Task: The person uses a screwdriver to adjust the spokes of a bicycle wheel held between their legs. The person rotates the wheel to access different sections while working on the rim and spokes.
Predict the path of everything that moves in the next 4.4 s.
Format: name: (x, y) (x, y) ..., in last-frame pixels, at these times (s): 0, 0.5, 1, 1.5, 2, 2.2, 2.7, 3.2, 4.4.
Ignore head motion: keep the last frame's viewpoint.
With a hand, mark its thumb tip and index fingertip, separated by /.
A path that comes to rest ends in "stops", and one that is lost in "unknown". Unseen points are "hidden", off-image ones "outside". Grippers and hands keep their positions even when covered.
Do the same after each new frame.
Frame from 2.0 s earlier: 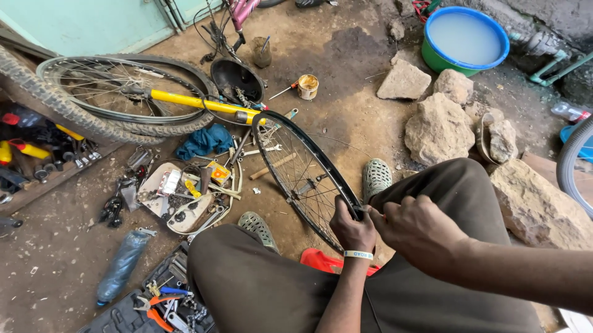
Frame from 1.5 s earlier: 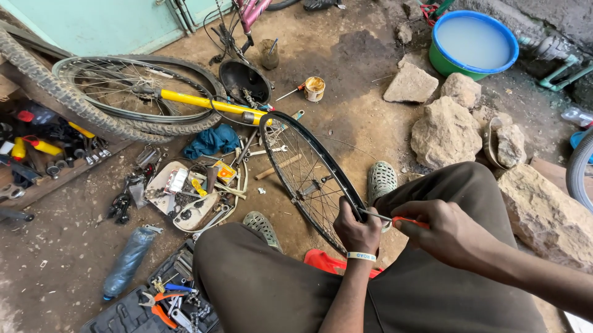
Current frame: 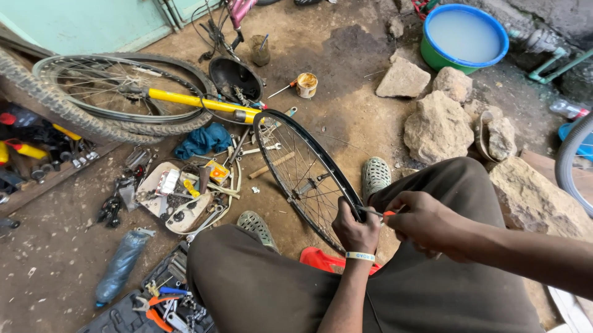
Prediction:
orange-handled screwdriver: (392, 216) (395, 221) (391, 216) (388, 216) (384, 217) (385, 218) (388, 218) (389, 227) (390, 224)
right hand: (390, 226)/(387, 219) (394, 221)/(386, 216) (390, 225)/(381, 221) (381, 224)/(381, 221) (402, 234)/(383, 223) (398, 229)/(368, 214) (389, 227)/(381, 223) (391, 224)/(391, 229) (386, 230)/(381, 229)

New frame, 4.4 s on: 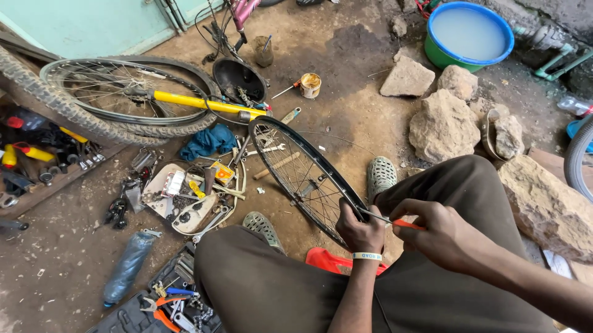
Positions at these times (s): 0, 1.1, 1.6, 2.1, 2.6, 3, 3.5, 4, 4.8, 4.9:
orange-handled screwdriver: (400, 224) (399, 218) (399, 220) (396, 217) (395, 214) (398, 215) (403, 212) (399, 210) (394, 211) (394, 211)
left hand: (367, 208)/(358, 216) (364, 211)/(361, 210) (364, 213)/(360, 212) (372, 207)/(349, 201) (367, 207)/(357, 215) (369, 206)/(354, 207) (360, 199)/(355, 211) (360, 190)/(356, 206) stops
right hand: (396, 230)/(391, 228) (400, 229)/(393, 224) (401, 227)/(398, 223) (387, 227)/(381, 205) (405, 224)/(403, 227) (401, 226)/(404, 209) (410, 223)/(415, 213) (405, 219)/(402, 208) (402, 219)/(398, 212) (402, 219)/(395, 212)

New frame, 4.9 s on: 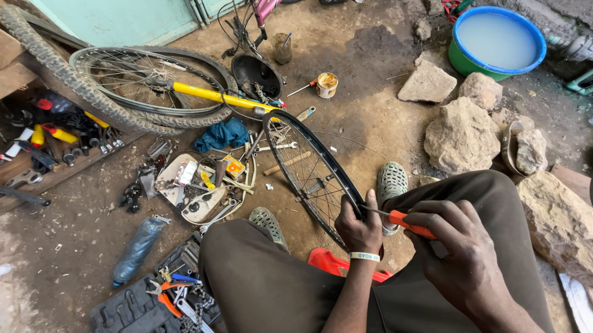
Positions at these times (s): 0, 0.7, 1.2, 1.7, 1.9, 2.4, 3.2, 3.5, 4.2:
orange-handled screwdriver: (399, 218) (398, 221) (396, 224) (397, 227) (398, 225) (397, 223) (392, 226) (388, 225) (384, 229)
right hand: (407, 227)/(401, 219) (403, 234)/(414, 231) (398, 234)/(405, 225) (402, 244)/(393, 226) (402, 239)/(395, 221) (402, 236)/(404, 222) (394, 246)/(389, 228) (417, 246)/(394, 236) (376, 253)/(383, 223)

